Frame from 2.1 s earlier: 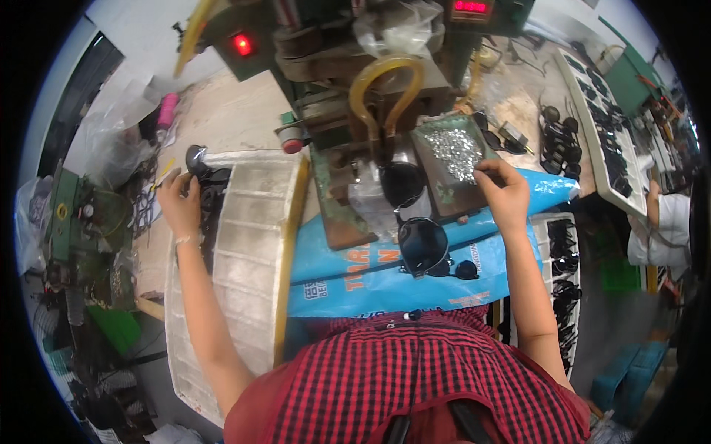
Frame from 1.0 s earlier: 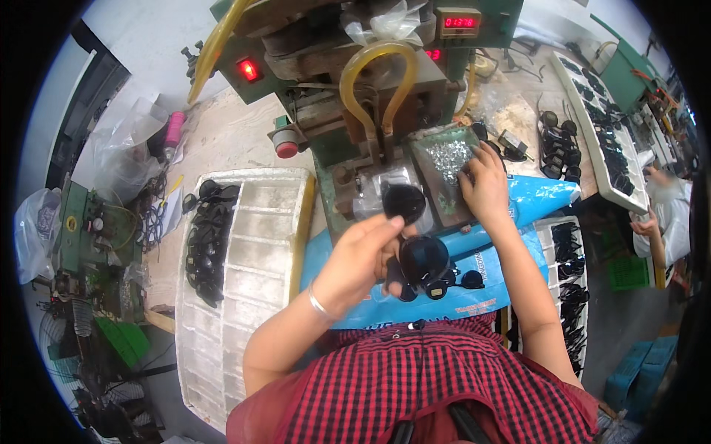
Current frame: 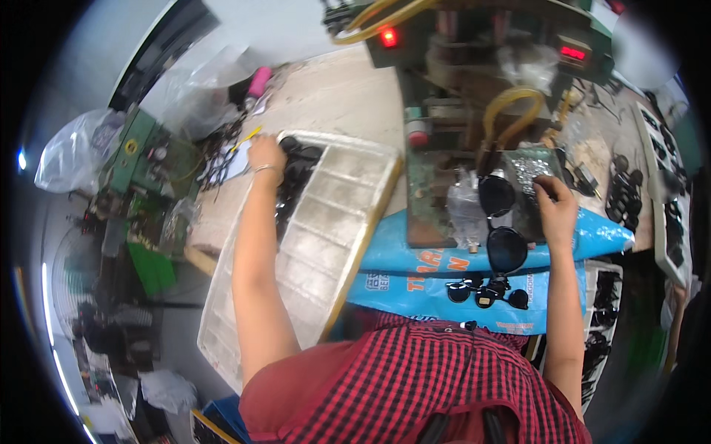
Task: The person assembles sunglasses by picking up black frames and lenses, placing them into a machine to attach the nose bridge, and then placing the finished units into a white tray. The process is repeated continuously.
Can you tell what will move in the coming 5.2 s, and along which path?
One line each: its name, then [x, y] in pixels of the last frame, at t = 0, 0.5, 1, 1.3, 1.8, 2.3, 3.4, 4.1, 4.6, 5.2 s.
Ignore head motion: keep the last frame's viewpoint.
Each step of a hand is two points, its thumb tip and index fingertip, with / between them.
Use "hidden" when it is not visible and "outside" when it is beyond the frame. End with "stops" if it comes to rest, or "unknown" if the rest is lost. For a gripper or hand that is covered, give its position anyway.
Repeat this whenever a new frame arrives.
black sunglasses front: [284, 150] [291, 126] [422, 105] [481, 228] [500, 223] [499, 227] [499, 227] hidden hidden hidden
black sunglasses front: hidden hidden hidden hidden hidden hidden [468, 125] [507, 219] [494, 224] [490, 229]
left hand: [277, 149]/[273, 145] [289, 132]/[290, 133] [416, 120]/[401, 94] [472, 225]/[470, 230] [492, 211]/[496, 228] [348, 165]/[344, 156] [394, 140]/[391, 107] [455, 200]/[463, 210] [422, 190]/[429, 199] [405, 225]/[412, 235]
right hand: [539, 189]/[540, 181] [522, 184]/[522, 168] [488, 172]/[495, 147] [527, 184]/[535, 164] [542, 184]/[546, 181] [540, 193]/[541, 185] [490, 174]/[502, 143] [528, 207]/[529, 203] [499, 170]/[501, 159] [479, 176]/[478, 173]

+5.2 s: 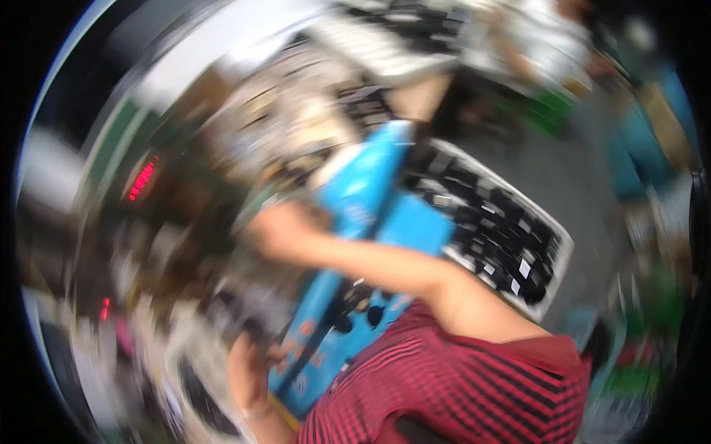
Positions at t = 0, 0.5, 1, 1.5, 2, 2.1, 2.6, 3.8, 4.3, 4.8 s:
black sunglasses front: [242, 322] [256, 305] [256, 305] hidden hidden hidden hidden hidden hidden hidden
black sunglasses front: hidden hidden hidden hidden [294, 290] [286, 284] [283, 280] [286, 283] [286, 283] hidden
black sunglasses front: hidden hidden hidden hidden hidden hidden hidden [205, 332] [158, 323] [267, 290]
left hand: [245, 340]/[261, 337] [189, 340]/[185, 333] [186, 334]/[187, 332] [167, 354]/[163, 348] [274, 296]/[292, 299] [268, 292]/[287, 294] [266, 286]/[284, 286] [203, 336]/[205, 330] [169, 325]/[166, 310] [264, 288]/[280, 291]
right hand: [272, 239]/[271, 237] [292, 228]/[286, 223] [237, 263]/[230, 220] [298, 233]/[290, 211] [324, 198]/[323, 193] [324, 197]/[321, 193] [304, 199]/[294, 194] [247, 251]/[238, 222] [253, 262]/[240, 233] [319, 191]/[316, 181]

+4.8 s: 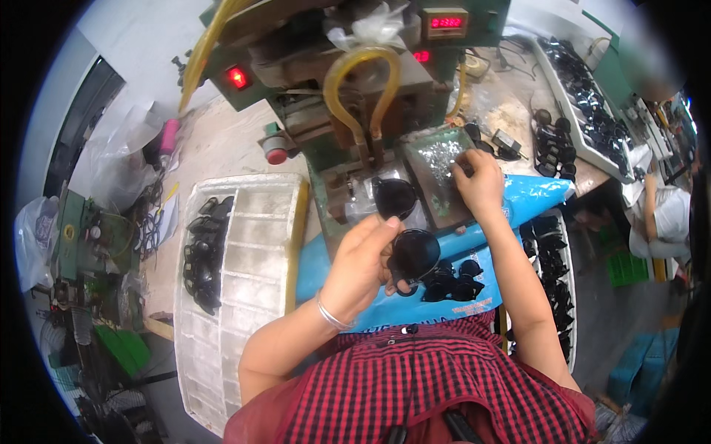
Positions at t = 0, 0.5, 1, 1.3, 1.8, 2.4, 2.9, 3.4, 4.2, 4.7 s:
black sunglasses front: hidden hidden hidden [197, 255] [260, 131] [403, 231] [404, 226] [406, 226] [406, 226] hidden
black sunglasses front: hidden hidden hidden hidden hidden hidden hidden [204, 297] [261, 194] [259, 202]
left hand: [393, 221]/[402, 233] [372, 246]/[370, 249] [194, 286]/[192, 271] [193, 259]/[192, 250] [262, 155]/[248, 133] [392, 228]/[399, 241] [402, 229]/[408, 244] [198, 313]/[194, 293] [297, 225]/[304, 198] [275, 215]/[264, 187]
right hand: [458, 170]/[461, 160] [459, 157]/[459, 148] [465, 176]/[464, 165] [412, 175]/[411, 154] [379, 179]/[384, 143] [456, 172]/[457, 164] [451, 165]/[449, 159] [452, 156]/[449, 145] [405, 161]/[402, 146] [385, 176]/[385, 163]

